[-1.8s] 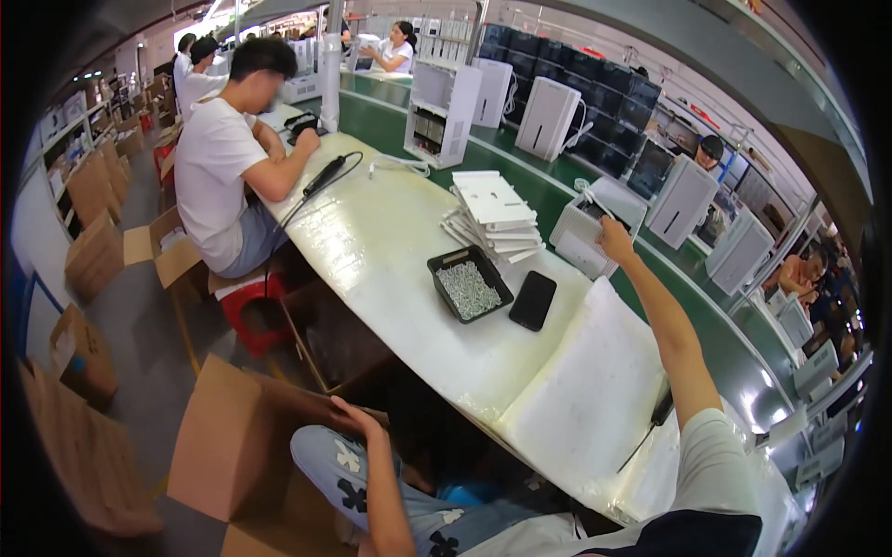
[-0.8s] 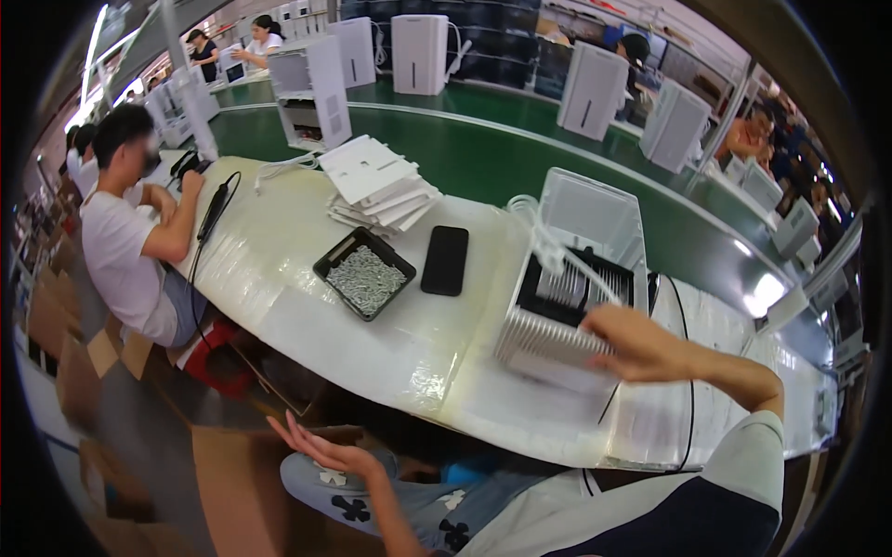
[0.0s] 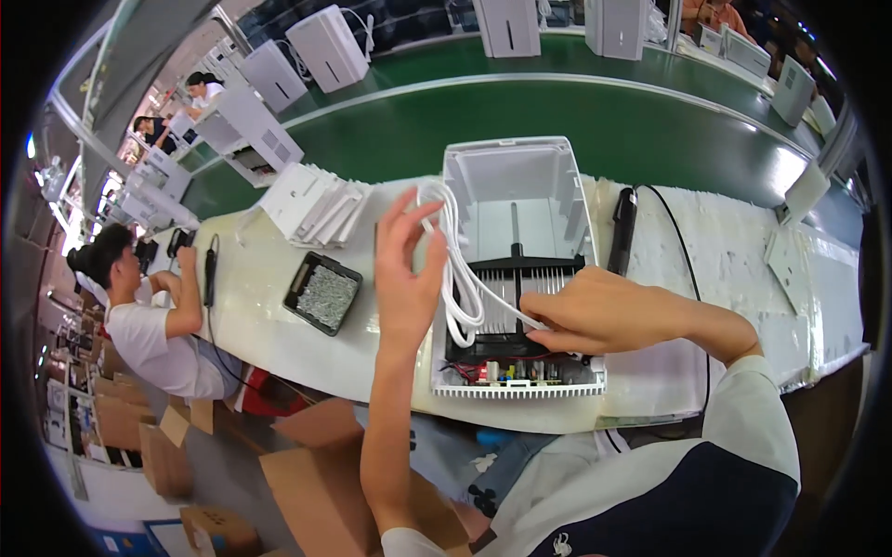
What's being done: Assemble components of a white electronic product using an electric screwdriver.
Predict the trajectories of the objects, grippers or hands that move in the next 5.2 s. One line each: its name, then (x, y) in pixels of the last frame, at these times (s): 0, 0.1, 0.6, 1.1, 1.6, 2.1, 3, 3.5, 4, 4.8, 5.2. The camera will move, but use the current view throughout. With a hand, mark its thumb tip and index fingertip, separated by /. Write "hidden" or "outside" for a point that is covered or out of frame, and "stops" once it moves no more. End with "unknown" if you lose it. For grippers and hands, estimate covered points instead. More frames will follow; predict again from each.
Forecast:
white appliance housing: (517, 269) (529, 267) (519, 264) (528, 254) (540, 247) (508, 267) stops
bundled white power cord: (454, 267) (498, 235) (750, 394) (694, 397) (668, 385) (700, 387) (636, 378) (651, 381) stops
white plastic divider panel: (295, 198) (295, 198) (295, 198) (295, 198) (295, 198) (295, 198) (285, 196) (361, 266) (508, 137) (522, 206) (514, 214)
left hand: (440, 239)/(435, 201) (455, 229)/(471, 157) (597, 384)/(620, 343) (577, 386)/(569, 367) (585, 406)/(583, 368) (451, 284)/(461, 248) (260, 217)/(264, 219) (355, 181)/(385, 177) (443, 209)/(436, 179) (462, 252)/(449, 192) (461, 253)/(448, 192)
right hand: (537, 340)/(551, 319) (562, 349)/(569, 326) (624, 363)/(636, 348) (601, 381)/(618, 367) (603, 378)/(619, 365) (636, 400)/(636, 385) (643, 428)/(639, 436) (428, 213)/(397, 138) (570, 134)/(577, 137) (587, 205)/(540, 171) (582, 211)/(528, 179)

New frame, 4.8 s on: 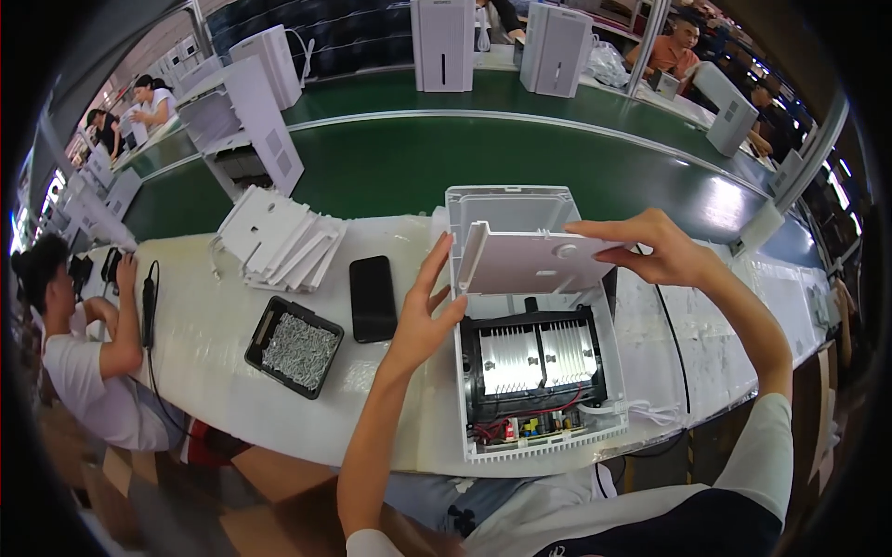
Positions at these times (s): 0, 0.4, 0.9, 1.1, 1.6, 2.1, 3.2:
white plastic divider panel: (537, 259) (529, 268) (520, 282) (515, 297) (514, 299) (525, 298) (533, 295)
black electric screwdriver: (610, 290) (610, 290) (610, 290) (610, 290) (610, 290) (602, 268) (780, 386)
left hand: (461, 305)/(444, 239) (460, 306)/(444, 239) (462, 307)/(445, 242) (462, 306)/(447, 245) (460, 310)/(445, 248) (462, 324)/(484, 298) (534, 322)/(500, 295)
right hand: (603, 260)/(568, 228) (596, 266)/(555, 235) (588, 283)/(542, 259) (582, 291)/(532, 272) (577, 295)/(533, 271) (593, 269)/(610, 230) (828, 398)/(827, 396)

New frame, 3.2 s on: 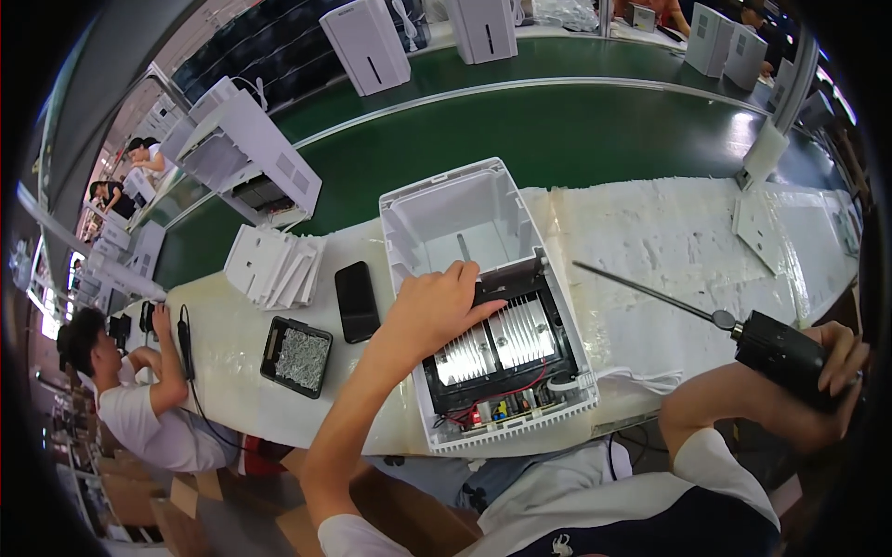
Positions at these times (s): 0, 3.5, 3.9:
white appliance housing: (482, 306) (474, 292) (477, 289)
white plastic divider panel: (495, 276) (469, 271) (469, 271)
black electric screwdriver: (787, 362) (727, 386) (639, 360)
left hand: (499, 303)/(463, 281) (463, 424)/(488, 405) (454, 431)/(478, 423)
right hand: (846, 386)/(846, 381) (805, 449)/(808, 426) (677, 428)/(761, 325)

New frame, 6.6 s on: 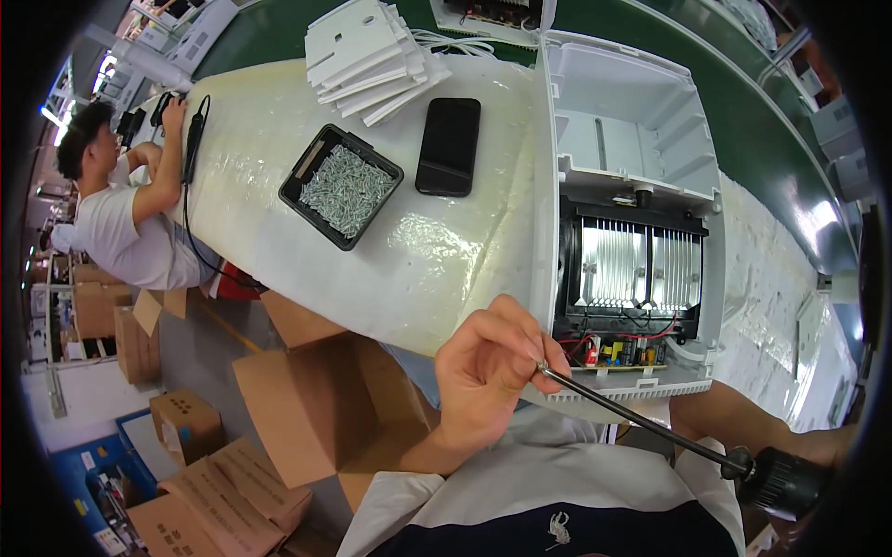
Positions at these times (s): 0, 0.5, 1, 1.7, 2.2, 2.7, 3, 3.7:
white appliance housing: (630, 223) (630, 223) (625, 234) (621, 239) (625, 236) (630, 238) (630, 235) (632, 229)
black electric screwdriver: hidden hidden hidden (663, 479) (615, 445) (649, 468) (656, 474) (646, 454)
left hand: (533, 362)/(521, 353) (527, 381)/(545, 321) (553, 414)/(567, 343) (552, 415)/(564, 359) (563, 428)/(583, 371) (564, 433)/(594, 372) unknown

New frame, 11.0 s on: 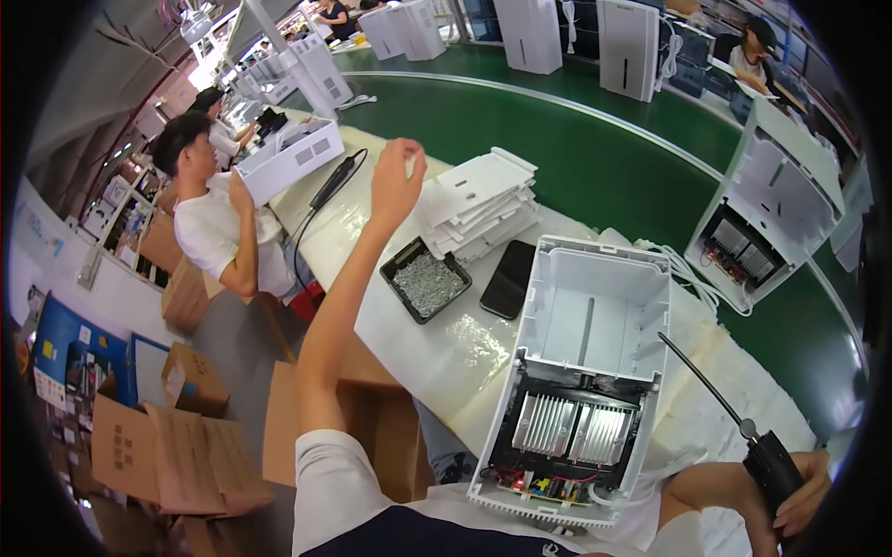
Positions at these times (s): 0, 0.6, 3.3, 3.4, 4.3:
white plastic divider panel: (588, 370) (588, 370) (613, 369) (613, 369) (610, 361)
black electric screwdriver: hidden (757, 478) hidden (784, 405) (718, 357)
left hand: (425, 164)/(408, 159) (412, 278)/(408, 276) (587, 383)/(588, 368) (585, 383)/(573, 376) (589, 378)/(565, 372)

